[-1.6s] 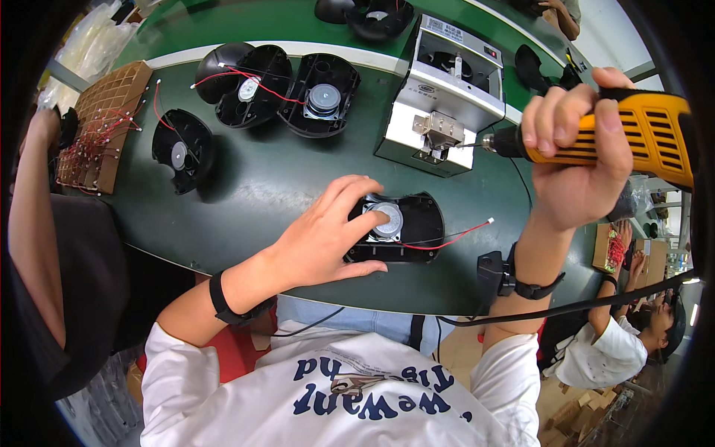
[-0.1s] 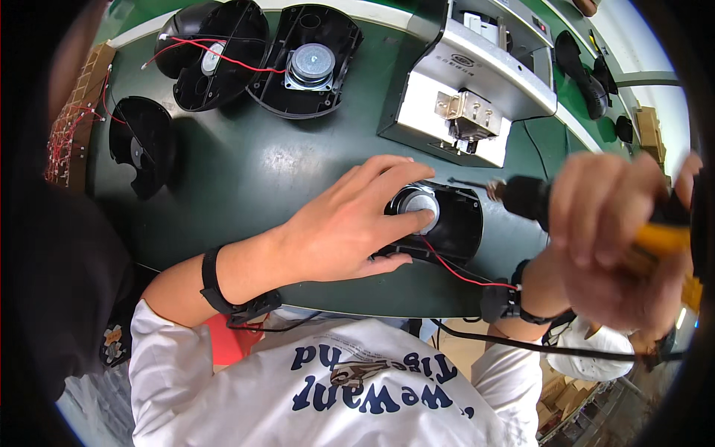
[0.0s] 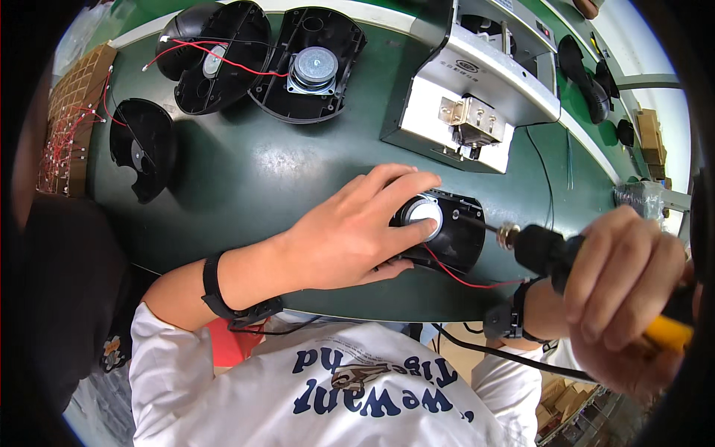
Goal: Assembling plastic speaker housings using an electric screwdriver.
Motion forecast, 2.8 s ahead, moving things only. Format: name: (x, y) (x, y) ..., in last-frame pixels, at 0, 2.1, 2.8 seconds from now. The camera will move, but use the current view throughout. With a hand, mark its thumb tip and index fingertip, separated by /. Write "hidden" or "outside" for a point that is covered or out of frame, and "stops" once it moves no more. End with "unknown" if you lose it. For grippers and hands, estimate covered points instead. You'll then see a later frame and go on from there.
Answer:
yellow and black electric screwdriver: (609, 285) (626, 241) (621, 231)
black speaker housing with silver driver and wires: (430, 231) (418, 228) (421, 212)
left hand: (396, 261)/(431, 227) (388, 266)/(397, 250) (400, 259)/(392, 220)
right hand: (646, 374)/(681, 281) (663, 313)/(669, 283) (666, 322)/(683, 256)

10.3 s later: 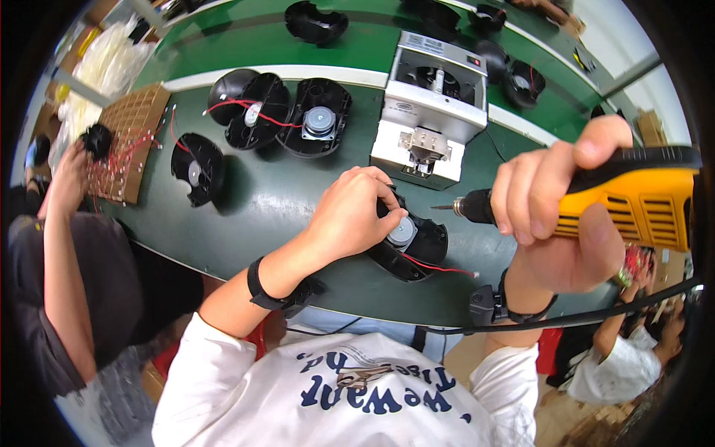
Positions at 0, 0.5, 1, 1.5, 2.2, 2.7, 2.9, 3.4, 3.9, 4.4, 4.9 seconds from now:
yellow and black electric screwdriver: (587, 203) (563, 212) (573, 228) (545, 218) (536, 222) (537, 233) (538, 235) (573, 232) (590, 246) (602, 245) (585, 284)
black speaker housing with silver driver and wires: (404, 238) (406, 239) (403, 229) (403, 229) (403, 229) (403, 229) (403, 229) (412, 228) (413, 233) (414, 235) (415, 226)
left hand: (401, 214)/(393, 206) (402, 211)/(398, 206) (403, 199)/(395, 196) (399, 208)/(410, 193) (404, 214)/(422, 207) (407, 213)/(424, 198) (407, 214)/(421, 193) (416, 270)/(404, 174) (397, 295)/(412, 194) (395, 260)/(418, 208) (388, 256)/(412, 222)
right hand: (616, 219)/(589, 133) (613, 232)/(591, 142) (628, 279)/(634, 178) (614, 293)/(628, 182) (612, 300)/(619, 181) (592, 313)/(609, 198) (588, 316)/(609, 201) (646, 315)/(653, 213) (646, 293)/(645, 251) (642, 286)/(640, 271) (621, 318)/(623, 317)

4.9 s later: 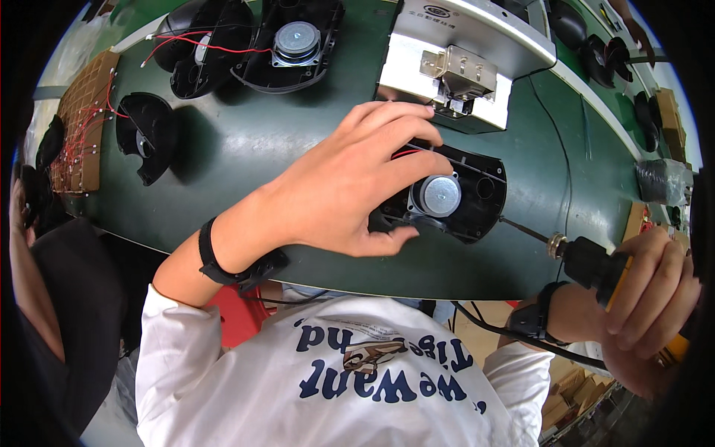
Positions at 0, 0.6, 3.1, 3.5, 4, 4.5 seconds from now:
yellow and black electric screwdriver: (623, 285) (613, 278) (616, 243) (613, 257) (602, 250) (591, 236)
left hand: (397, 227)/(434, 183) (417, 221)/(429, 179) (401, 232)/(438, 202) (405, 236)/(431, 202) (408, 232)/(418, 203) (397, 231)/(390, 208)
right hand: (650, 341)/(650, 336) (631, 314)/(631, 315) (651, 317)/(669, 310) (677, 306)/(639, 268) (664, 222)/(609, 222) (658, 176)/(603, 164)

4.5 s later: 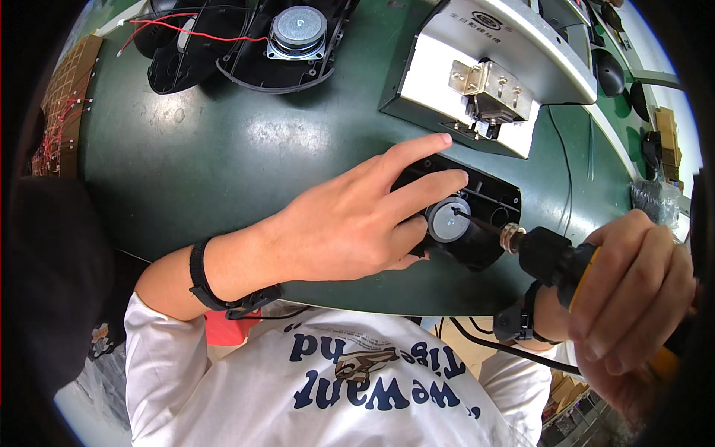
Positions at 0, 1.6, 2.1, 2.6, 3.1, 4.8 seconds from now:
yellow and black electric screwdriver: (598, 282) (593, 272) (583, 265) (572, 268) (566, 284) (650, 290)
left hand: (398, 249)/(394, 227) (407, 248)/(445, 218) (412, 250)/(443, 219) (413, 250)/(439, 218) (416, 251)/(448, 218) (406, 241)/(441, 218)
right hand: (669, 241)/(619, 211) (585, 405)/(675, 298) (578, 394)/(663, 279) (565, 395)/(664, 279) (541, 400)/(622, 301) unknown

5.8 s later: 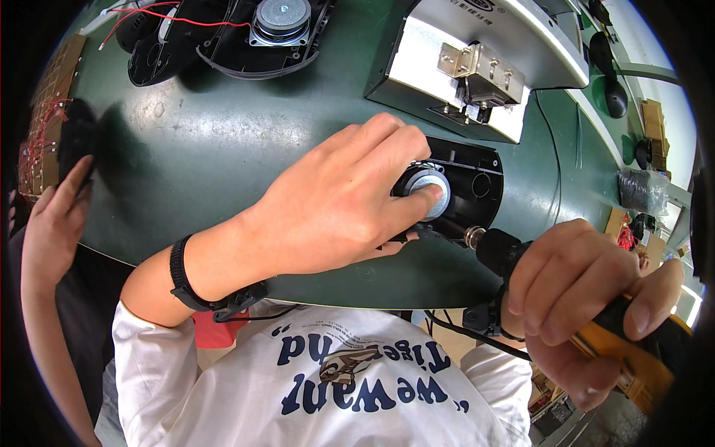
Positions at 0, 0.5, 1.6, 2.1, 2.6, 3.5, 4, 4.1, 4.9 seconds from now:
yellow and black electric screwdriver: (581, 307) (579, 309) (575, 306) (557, 313) (648, 352) (612, 209) (619, 217) (619, 215) (635, 256)
black speaker housing with silver driver and wires: (438, 190) (438, 190) (437, 190) (436, 188) (409, 172) outside outside stops
black speaker housing with silver driver and wires: (76, 145) (76, 145) (76, 145) (76, 145) (76, 145) (76, 145) (76, 145) (76, 145) (303, 370)
left hand: (394, 229)/(430, 194) (395, 229)/(431, 194) (392, 229)/(431, 194) (391, 230)/(431, 192) (382, 223)/(416, 185) outside unknown
right hand: (569, 417)/(639, 316) (556, 419)/(633, 319) (550, 422)/(629, 324) (533, 419)/(600, 311) unknown

